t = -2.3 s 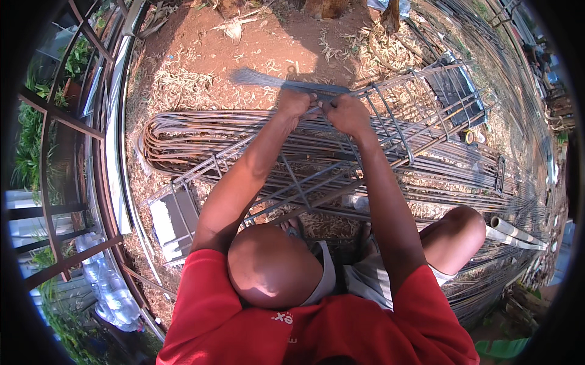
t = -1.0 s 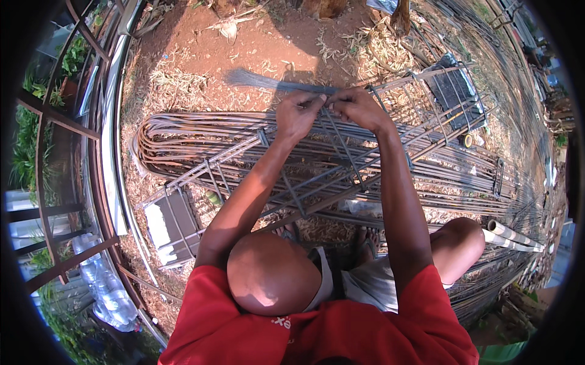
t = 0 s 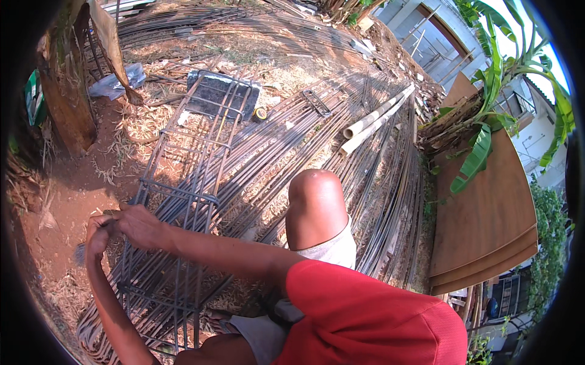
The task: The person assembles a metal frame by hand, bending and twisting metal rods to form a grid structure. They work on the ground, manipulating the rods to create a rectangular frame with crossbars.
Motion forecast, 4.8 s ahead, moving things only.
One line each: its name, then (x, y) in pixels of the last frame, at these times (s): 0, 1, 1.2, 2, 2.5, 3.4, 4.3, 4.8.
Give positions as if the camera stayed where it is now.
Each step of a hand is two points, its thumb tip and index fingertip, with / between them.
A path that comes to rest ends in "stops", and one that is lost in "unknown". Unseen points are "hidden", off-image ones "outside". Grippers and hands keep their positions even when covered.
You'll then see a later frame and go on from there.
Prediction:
black-handled pliers: (112, 222) (121, 239) (124, 240) (180, 247) (184, 248) (150, 242) (104, 187) (103, 190)
left hand: (116, 225)/(119, 225) (131, 241)/(127, 232) (134, 236)/(126, 230) (134, 242)/(122, 234) (152, 281)/(150, 282) (121, 248)/(115, 241) (139, 231)/(133, 230) (138, 231)/(135, 233)
right hand: (127, 233)/(117, 231) (126, 227)/(123, 216) (126, 226)/(125, 212) (185, 254)/(177, 247) (190, 246)/(179, 247) (133, 262)/(128, 249) (84, 179)/(93, 177) (80, 188)/(90, 178)

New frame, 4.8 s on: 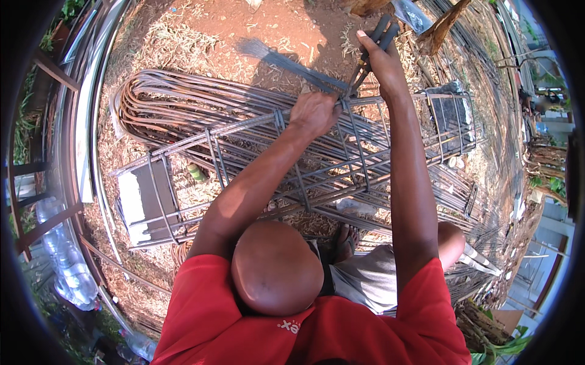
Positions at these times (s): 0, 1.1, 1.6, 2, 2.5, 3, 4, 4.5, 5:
black-handled pliers: (368, 58) (354, 61) (386, 64) (381, 56) (381, 52) (381, 47) (427, 168) (451, 205) (455, 253)
looped bundle of gray tie wire: (294, 68) (294, 68) (294, 68) (294, 68) (294, 68) (294, 68) (305, 71) (285, 77) (297, 84)
left hand: (338, 108)/(330, 104) (336, 111)/(327, 108) (368, 100)/(358, 76) (372, 79)/(365, 82) (385, 72)/(369, 64) (390, 70)/(386, 71) (308, 75)/(310, 58) (278, 77)/(279, 68) (330, 117)/(312, 112)
right hand: (361, 31)/(365, 36) (350, 30)/(353, 39) (397, 44)/(389, 52) (384, 28)/(380, 33) (397, 17)/(386, 26) (411, 1)/(382, 16) (482, 176)/(471, 187) (486, 198)/(475, 214) (479, 244)/(470, 260)

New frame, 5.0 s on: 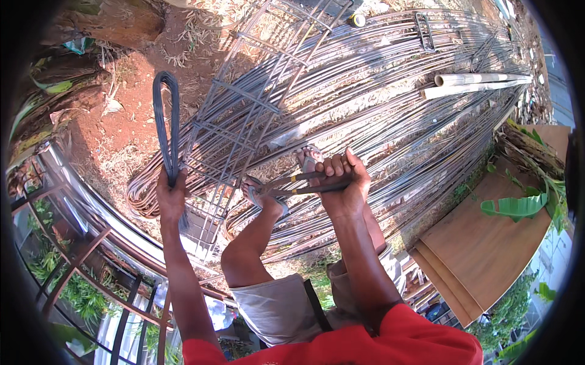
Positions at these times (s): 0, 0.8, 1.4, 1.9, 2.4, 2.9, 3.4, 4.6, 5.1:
black-handled pliers: (304, 183) (464, 194) (490, 123) (461, 33) outside outside outside outside outside
looped bundle of gray tie wire: (170, 151) (419, 114) (468, 13) outside hidden outside outside outside outside
left hand: (184, 169)/(180, 170) (434, 163)/(416, 151) (486, 62)/(471, 41) outside unknown
right hand: (353, 147)/(351, 167) (500, 190)/(493, 207) (507, 159)/(475, 137) (480, 54)/(449, 40) (447, 8)/(438, 3) outside outside outside outside

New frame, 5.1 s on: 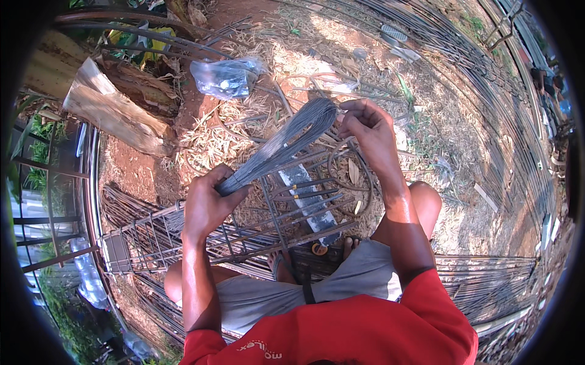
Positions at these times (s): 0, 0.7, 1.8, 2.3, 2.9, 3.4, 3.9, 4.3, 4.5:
looped bundle of gray tie wire: (271, 153) (271, 152) (281, 129) stops
thin strand of tie wire: hidden hidden (331, 106) (305, 99) (328, 111) (309, 103) (307, 105) (287, 136) (280, 152)
left hand: (249, 190)/(234, 185) (247, 185)/(232, 184) (313, 79)/(322, 91) (243, 45)/(269, 43) (289, 66)/(308, 89) (237, 50)/(263, 59) (254, 45)/(273, 26) (260, 157)/(246, 164) (267, 162)/(259, 170)
right hand: (341, 118)/(339, 109) (346, 116)/(342, 127) (334, 118)/(334, 112) (337, 130)/(328, 121) (329, 125)/(324, 121) (326, 124)/(314, 121) (325, 123)/(311, 114) (321, 125)/(308, 119) (306, 148)/(295, 140)

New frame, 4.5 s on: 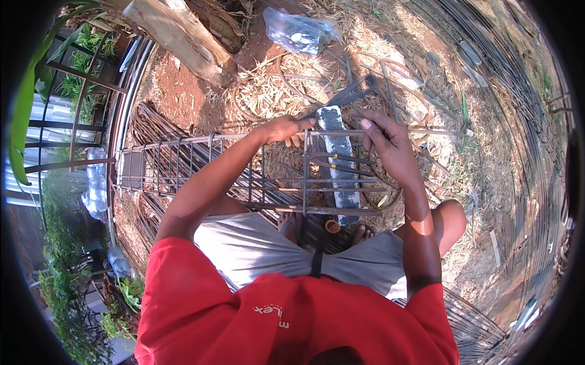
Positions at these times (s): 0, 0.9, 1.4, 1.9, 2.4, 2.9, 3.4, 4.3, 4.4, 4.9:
thin strand of tie wire: (335, 117) (340, 147) (329, 142) (324, 126) (324, 124) (324, 124) (319, 131) (321, 126) stops
left hand: (317, 123)/(304, 129) (327, 125)/(318, 130) (329, 123)/(324, 128) (327, 117)/(326, 124) (321, 107)/(323, 106) (318, 103)/(320, 107) (311, 129)/(311, 128) (304, 132)/(309, 115) (307, 129)/(311, 111) (308, 125)/(311, 120)
right hand: (365, 121)/(356, 110) (359, 183)/(355, 178) (339, 163)/(337, 159) (321, 130)/(322, 144) (323, 126)/(323, 137) (325, 126)/(327, 137) (323, 126)/(322, 135) (323, 123)/(333, 136) stops

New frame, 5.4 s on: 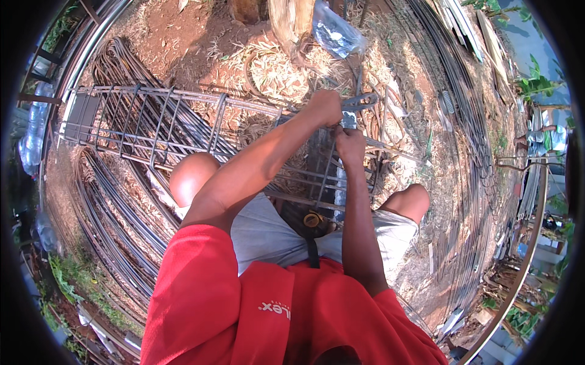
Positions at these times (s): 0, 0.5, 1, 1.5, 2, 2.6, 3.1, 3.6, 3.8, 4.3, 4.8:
thin strand of tie wire: (337, 127) (335, 125) (335, 128) (337, 128) (342, 128) (346, 112) (346, 121) (341, 126) (341, 124) (338, 119) (336, 120)
left hand: (336, 115)/(333, 112) (334, 112)/(329, 109) (338, 112)/(333, 114) (342, 115)/(338, 114) (343, 118)/(338, 115) (345, 121)/(340, 118) (342, 116)/(338, 117) (343, 113)/(338, 115) (343, 113)/(341, 115) (339, 109)/(339, 111) (332, 132)/(334, 120)
right hand: (336, 125)/(340, 136) (335, 127)/(337, 137) (338, 128)/(334, 129) (337, 128)/(338, 138) (348, 133)/(349, 131) (352, 107)/(346, 105) (347, 124)/(355, 118) (343, 131)/(348, 131) (344, 133)/(344, 127) (340, 124)/(343, 117) (339, 120)/(346, 122)

